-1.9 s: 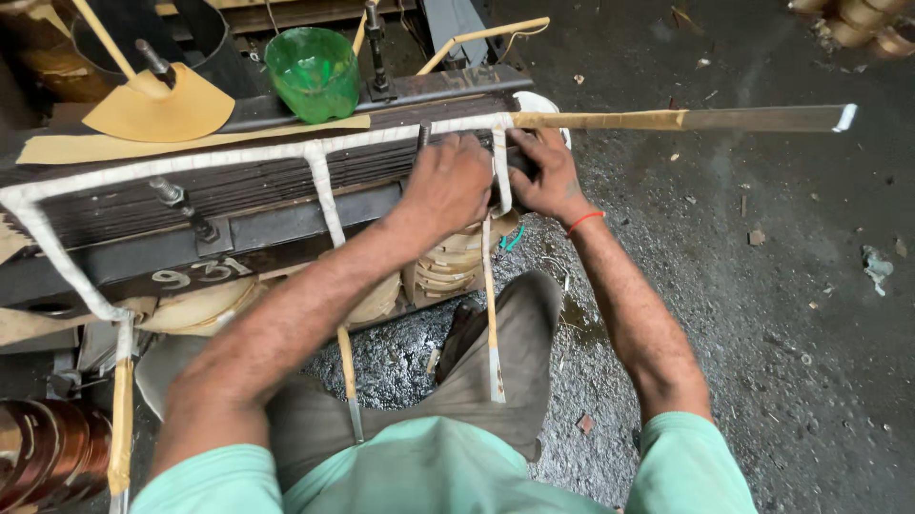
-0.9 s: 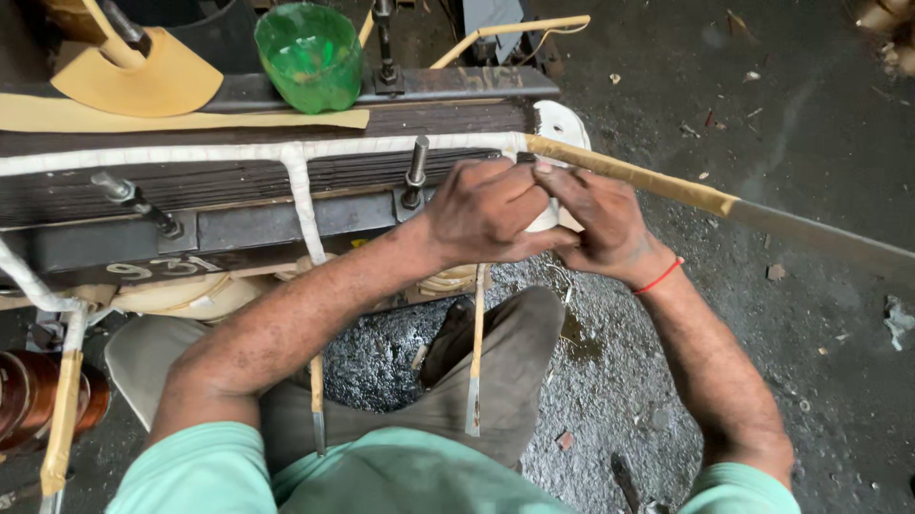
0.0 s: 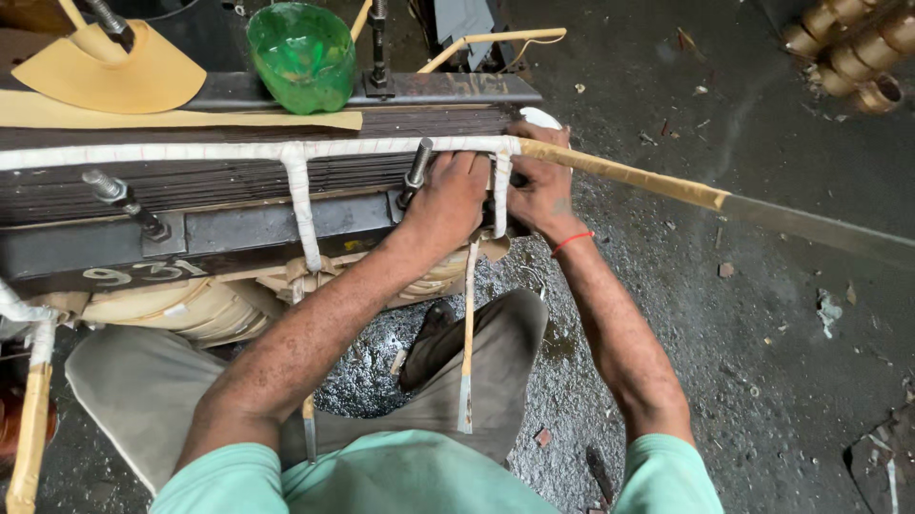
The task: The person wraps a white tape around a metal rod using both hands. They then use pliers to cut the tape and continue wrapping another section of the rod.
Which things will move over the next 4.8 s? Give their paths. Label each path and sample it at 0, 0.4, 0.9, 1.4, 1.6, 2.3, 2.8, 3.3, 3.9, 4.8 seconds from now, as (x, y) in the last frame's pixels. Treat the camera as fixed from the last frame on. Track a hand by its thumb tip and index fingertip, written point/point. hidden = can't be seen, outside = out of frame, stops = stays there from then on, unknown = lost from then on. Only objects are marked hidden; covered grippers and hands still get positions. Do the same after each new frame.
roll of white cloth tape: (500, 189) (488, 177) (524, 187) (541, 168) (518, 169) (522, 183) (526, 197) (564, 178) (529, 172) (471, 162)
left hand: (471, 194)/(481, 162) (467, 186)/(461, 164) (527, 209)/(516, 175) (480, 200)/(488, 150) (481, 188)/(499, 136) (471, 183)/(467, 159) (538, 236)/(531, 179) (510, 178)/(516, 151) (477, 194)/(480, 152) (470, 182)/(472, 155)
right hand: (496, 176)/(500, 155) (509, 173)/(524, 136) (526, 214)/(535, 157) (563, 164)/(548, 143) (517, 175)/(508, 147) (503, 150)/(508, 134) (530, 207)/(527, 154) (575, 180)/(564, 147) (477, 157)/(496, 109) (474, 161)/(476, 124)

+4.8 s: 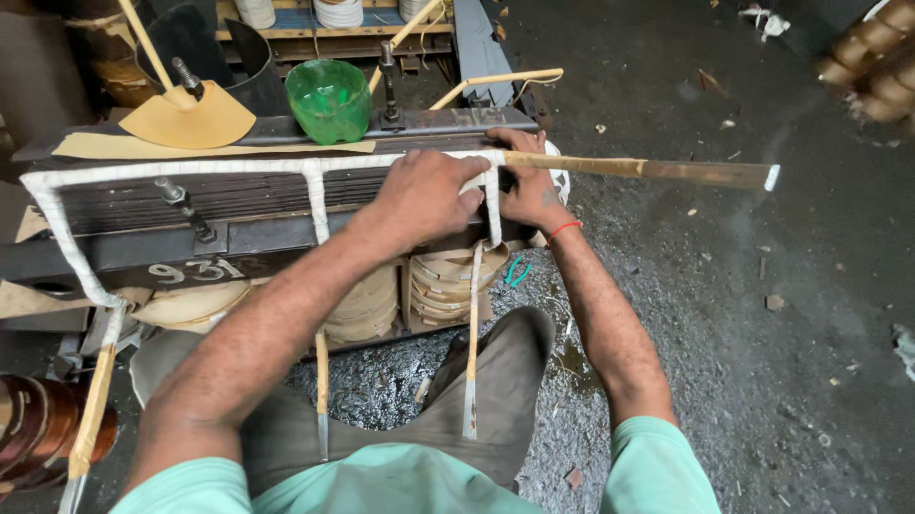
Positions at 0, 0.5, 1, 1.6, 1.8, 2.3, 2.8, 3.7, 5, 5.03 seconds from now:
roll of white cloth tape: (473, 181) (473, 175) (493, 177) (515, 179) (521, 180) (511, 232) (519, 242) (532, 261) (535, 273) (529, 269)
left hand: (472, 198)/(475, 176) (453, 201)/(438, 192) (529, 97)/(522, 84) (560, 156)/(548, 159) (580, 150)/(545, 158) (532, 252)/(511, 196) (516, 158)/(495, 155) (538, 231)/(509, 192) (554, 231)/(512, 190) (551, 249)/(514, 202)
right hand: (483, 186)/(483, 153) (485, 184)/(487, 156) (514, 170)/(515, 147) (563, 166)/(555, 140) (541, 155)/(533, 155) (534, 227)/(513, 203) (592, 222)/(549, 193) (560, 243)/(532, 225) (557, 258)/(541, 239) (555, 262)/(539, 242)

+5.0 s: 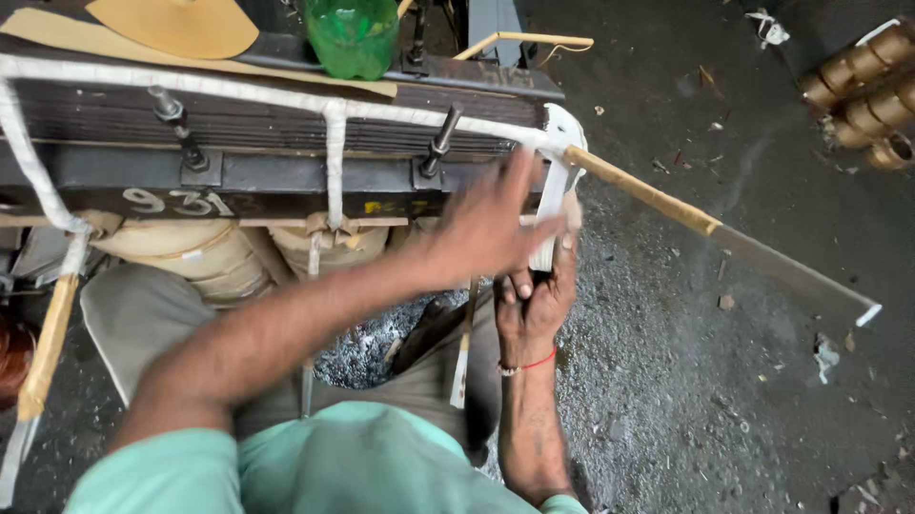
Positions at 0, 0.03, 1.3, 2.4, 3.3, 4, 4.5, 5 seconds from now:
roll of white cloth tape: (543, 253) (539, 247) (561, 231) (615, 195) (632, 126) (574, 255) (664, 85) (610, 259)
left hand: (579, 214)/(540, 164) (570, 231)/(539, 176) (584, 226)/(558, 165) (697, 66)/(649, 62) (670, 102)/(674, 71) (577, 269)/(573, 217) (691, 77)/(689, 65) (657, 103)/(621, 101)
right hand: (569, 241)/(554, 219) (565, 244)/(550, 221) (591, 241)/(569, 224) (635, 179)/(632, 167) (697, 131)/(679, 99) (599, 271)/(583, 240) (715, 146)/(693, 108) (646, 251)/(620, 233)

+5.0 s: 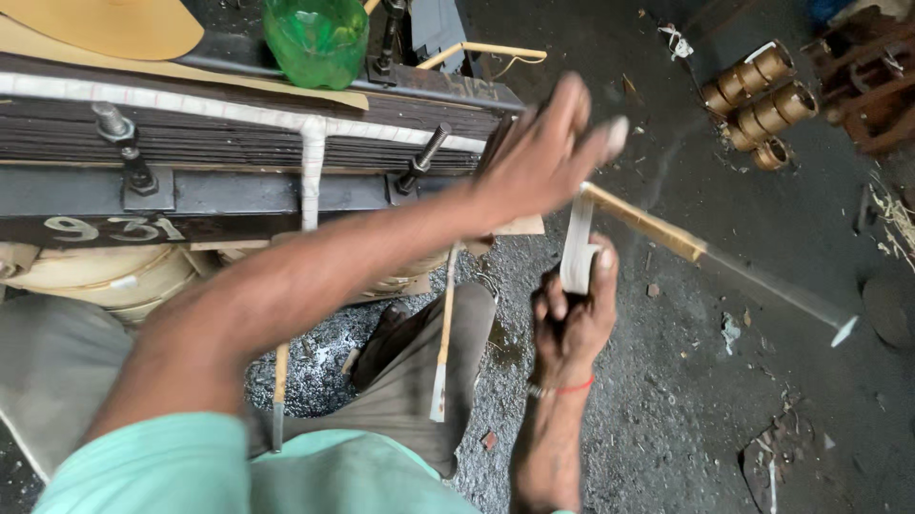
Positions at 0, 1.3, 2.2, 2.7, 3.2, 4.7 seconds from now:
roll of white cloth tape: (579, 268) (575, 274) (620, 207) (577, 284) (647, 135) (644, 245)
left hand: (624, 126)/(587, 120) (601, 279)/(575, 219) (705, 171)/(670, 127) (589, 303)/(573, 264) (687, 126)/(692, 83) (725, 155)/(702, 116)
right hand: (612, 261)/(587, 244) (609, 280)/(577, 256) (667, 179)/(672, 133) (601, 306)/(563, 262) (701, 168)/(680, 125) (682, 227)/(667, 198)

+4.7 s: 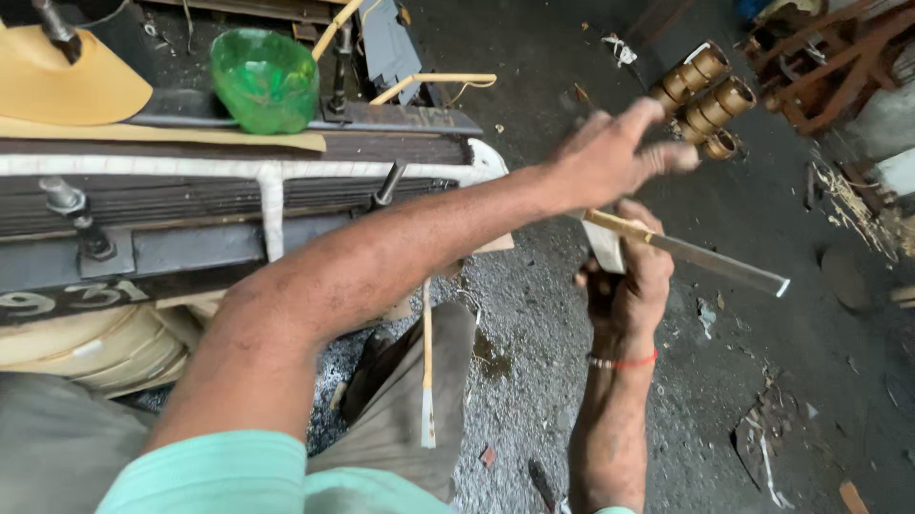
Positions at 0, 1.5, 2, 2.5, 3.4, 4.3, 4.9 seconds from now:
roll of white cloth tape: (608, 250) (578, 325) (592, 134) (635, 261) (641, 154) (580, 295) (652, 209)
left hand: (670, 158)/(646, 123) (594, 288)/(560, 242) (607, 129)/(606, 129) (696, 153)/(650, 143) (675, 129)/(666, 111) (591, 298)/(588, 278) (714, 186)/(682, 138)
right hand: (639, 230)/(623, 203) (609, 333)/(589, 295) (675, 245)/(623, 196) (668, 245)/(647, 218) (707, 218)/(673, 165) (600, 379)/(581, 302) (713, 197)/(678, 154)

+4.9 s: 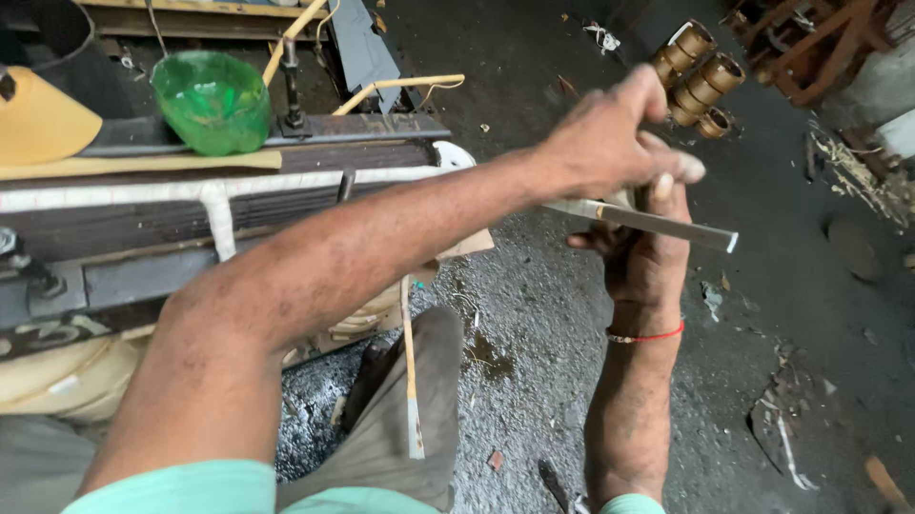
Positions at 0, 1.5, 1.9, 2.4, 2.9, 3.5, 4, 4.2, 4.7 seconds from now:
roll of white cloth tape: (622, 197) (607, 169) (592, 255) (534, 304) (494, 253) (417, 158) (577, 176) (574, 212) (532, 242)
left hand: (684, 167)/(649, 122) (636, 140)/(616, 146) (679, 154)/(633, 140) (532, 289)/(547, 254) (470, 303)/(409, 237) (495, 227)/(517, 194) (506, 232)/(493, 246) (502, 228)/(512, 235) (501, 221)/(523, 224)
right hand: (679, 179)/(643, 138) (683, 187)/(625, 147) (626, 268)/(607, 238) (527, 331)/(554, 278) (464, 342)/(422, 284) (442, 187)/(370, 111) (579, 190)/(581, 141) (581, 235)/(578, 203) (549, 255)/(549, 221)

